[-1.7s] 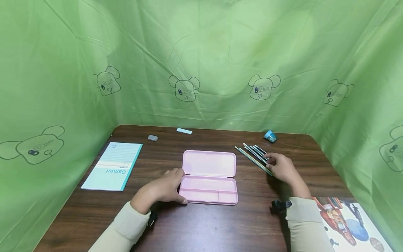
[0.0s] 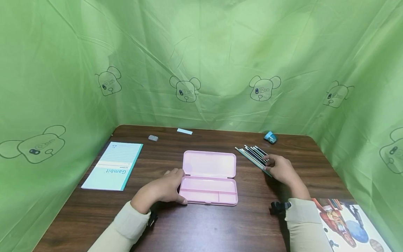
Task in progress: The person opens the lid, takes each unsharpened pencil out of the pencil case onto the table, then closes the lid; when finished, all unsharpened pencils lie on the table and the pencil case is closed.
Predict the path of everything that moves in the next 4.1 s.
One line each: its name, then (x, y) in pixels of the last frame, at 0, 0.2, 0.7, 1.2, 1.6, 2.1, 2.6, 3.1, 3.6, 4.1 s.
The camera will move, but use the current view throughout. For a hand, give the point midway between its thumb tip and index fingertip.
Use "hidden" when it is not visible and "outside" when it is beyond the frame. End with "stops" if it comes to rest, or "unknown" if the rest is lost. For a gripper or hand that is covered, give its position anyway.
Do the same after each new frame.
left hand: (184, 193) (184, 193) (184, 193) (182, 190) (191, 182) (206, 179) unknown
right hand: (264, 165) (257, 164) (235, 159) (234, 170) (225, 182) (216, 178) (217, 172) unknown

